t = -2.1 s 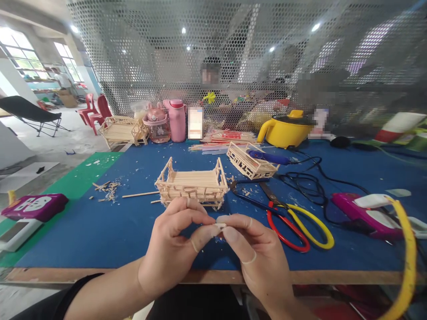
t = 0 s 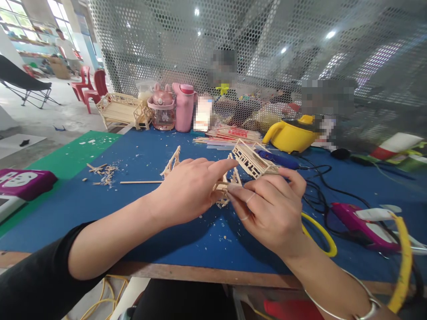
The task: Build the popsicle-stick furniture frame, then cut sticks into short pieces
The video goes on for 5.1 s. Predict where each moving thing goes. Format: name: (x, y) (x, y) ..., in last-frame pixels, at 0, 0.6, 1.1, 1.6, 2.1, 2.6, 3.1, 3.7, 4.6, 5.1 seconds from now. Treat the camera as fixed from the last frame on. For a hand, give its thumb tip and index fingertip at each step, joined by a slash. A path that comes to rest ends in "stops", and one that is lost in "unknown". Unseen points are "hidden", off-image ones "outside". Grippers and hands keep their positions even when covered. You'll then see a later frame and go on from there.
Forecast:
wooden stick bed frame: (208, 181) (211, 181) (218, 181) (223, 182) (220, 185) (232, 161) (233, 162) (230, 165) stops
short wooden stick piece: (223, 186) (226, 186) (231, 186) (236, 187) hidden hidden hidden hidden hidden hidden
left hand: (220, 189)/(235, 163) (222, 188)/(236, 163) (225, 185)/(240, 162) (236, 188)/(246, 163) (220, 186)/(223, 170) (227, 131)/(219, 139) (222, 162)/(216, 160) (218, 159)/(214, 156) (220, 159)/(216, 158) (218, 156)/(214, 156)
right hand: (233, 193)/(230, 192) (233, 189)/(240, 188) (239, 194)/(243, 176) (247, 193)/(243, 184) (251, 191)/(245, 179) (264, 157)/(274, 130) (239, 159)/(252, 142) (238, 163)/(250, 148) stops

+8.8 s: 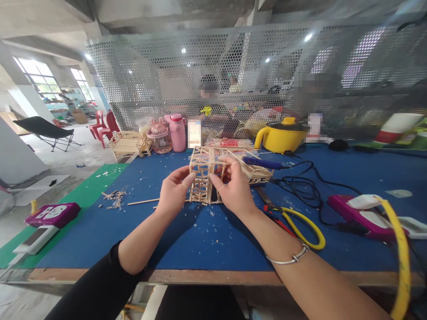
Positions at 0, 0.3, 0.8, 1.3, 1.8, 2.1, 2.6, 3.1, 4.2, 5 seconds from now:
wooden stick bed frame: (207, 176) (206, 175) (206, 175) (208, 176) (207, 176) (207, 176) (203, 160) hidden (196, 172) (190, 164)
left hand: (197, 173)/(196, 167) (197, 172)/(197, 170) (198, 177)/(193, 172) (177, 164)/(182, 163) (197, 172)/(190, 162) (198, 187)/(199, 178) (193, 147)/(195, 143) unknown
right hand: (212, 175)/(219, 159) (211, 175)/(218, 159) (212, 175)/(219, 159) (213, 175)/(219, 159) (212, 175)/(219, 159) (214, 173)/(219, 159) (223, 168)/(224, 161) (215, 181)/(217, 168) (215, 182)/(210, 172) (213, 171)/(224, 155)

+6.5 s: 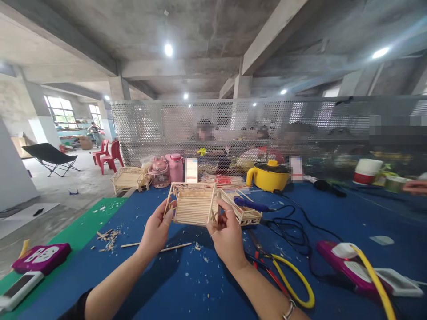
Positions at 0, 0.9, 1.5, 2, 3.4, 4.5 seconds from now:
wooden stick bed frame: (192, 204) (178, 205) (170, 199) (174, 188) (189, 187) (186, 191)
left hand: (174, 209)/(170, 197) (159, 194)/(156, 190) (159, 210)/(156, 204) (160, 199)/(160, 194) (165, 210)/(171, 200) (163, 203)/(169, 196)
right hand: (209, 217)/(216, 200) (203, 219)/(206, 204) (198, 227)/(196, 214) (204, 218)/(207, 206) (215, 224)/(219, 198) (215, 218)/(216, 193)

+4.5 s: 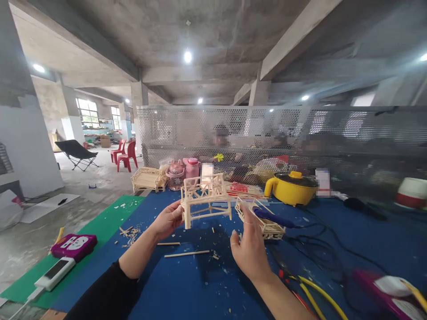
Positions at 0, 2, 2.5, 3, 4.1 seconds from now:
wooden stick bed frame: (206, 198) hidden (122, 195) (143, 191) (143, 191)
blue hot glue gun: (274, 219) (274, 219) (274, 219) (274, 219) (319, 198)
wooden stick tray with lattice sides: (264, 223) (264, 223) (264, 223) (264, 223) (263, 213)
right hand: (238, 231)/(242, 205) (225, 235)/(229, 212) unknown

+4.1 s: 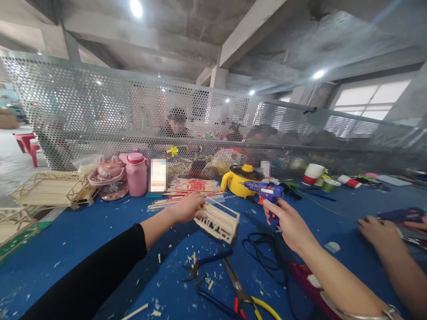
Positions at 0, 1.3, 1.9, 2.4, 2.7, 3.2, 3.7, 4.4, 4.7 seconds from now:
blue hot glue gun: (268, 194) (268, 211) (247, 218) (243, 216) (242, 218) (241, 215) stops
wooden stick tray with lattice sides: (218, 220) (234, 218) (232, 211) stops
bunch of sticks in red-printed wrappers: hidden hidden hidden hidden hidden hidden (177, 194) (180, 192) (173, 202)
left hand: (208, 215)/(206, 209) (214, 196)/(215, 200) (218, 207)/(217, 209) (203, 210)/(203, 209) (181, 215)/(183, 209) (163, 208)/(164, 203) (157, 204)/(159, 204) (145, 195)/(150, 195) (129, 276)/(129, 272)
right hand: (263, 199)/(264, 205) (269, 217)/(264, 204) (252, 224)/(245, 212) (248, 222)/(241, 209) (247, 227)/(244, 209) (221, 203)/(212, 191) (181, 195)/(181, 190) (190, 192)/(185, 189) (185, 202)/(181, 200)

